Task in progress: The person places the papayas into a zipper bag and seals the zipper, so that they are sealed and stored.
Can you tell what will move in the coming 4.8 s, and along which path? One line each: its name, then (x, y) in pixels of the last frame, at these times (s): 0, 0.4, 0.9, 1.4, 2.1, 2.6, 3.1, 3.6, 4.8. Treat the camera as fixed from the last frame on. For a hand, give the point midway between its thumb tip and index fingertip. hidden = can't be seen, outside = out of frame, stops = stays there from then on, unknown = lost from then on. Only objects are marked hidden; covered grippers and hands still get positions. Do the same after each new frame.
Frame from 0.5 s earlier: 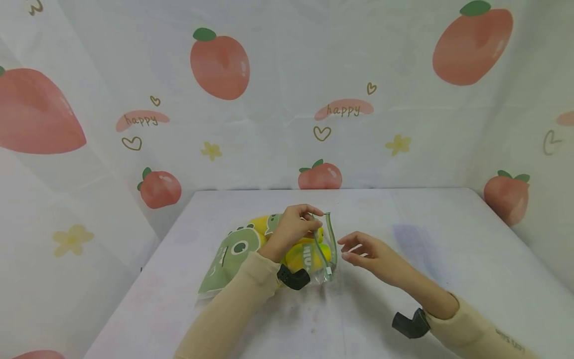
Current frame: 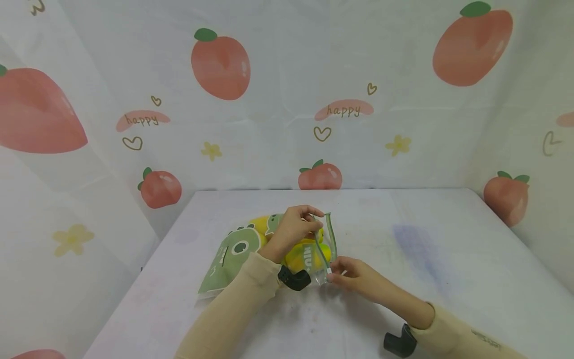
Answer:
clear zipper bag with green dinosaur print, filled with papayas: (265, 249) (265, 250) (269, 253) (269, 254) (269, 253) (269, 252) (267, 250) (275, 249) (278, 252)
left hand: (322, 222) (318, 222) (298, 238) (321, 308) (319, 283) (320, 281) (321, 280) (323, 288) (334, 310)
right hand: (326, 278) (325, 277) (325, 277) (324, 276) (325, 278) (324, 278) (321, 260) (328, 223) (333, 212)

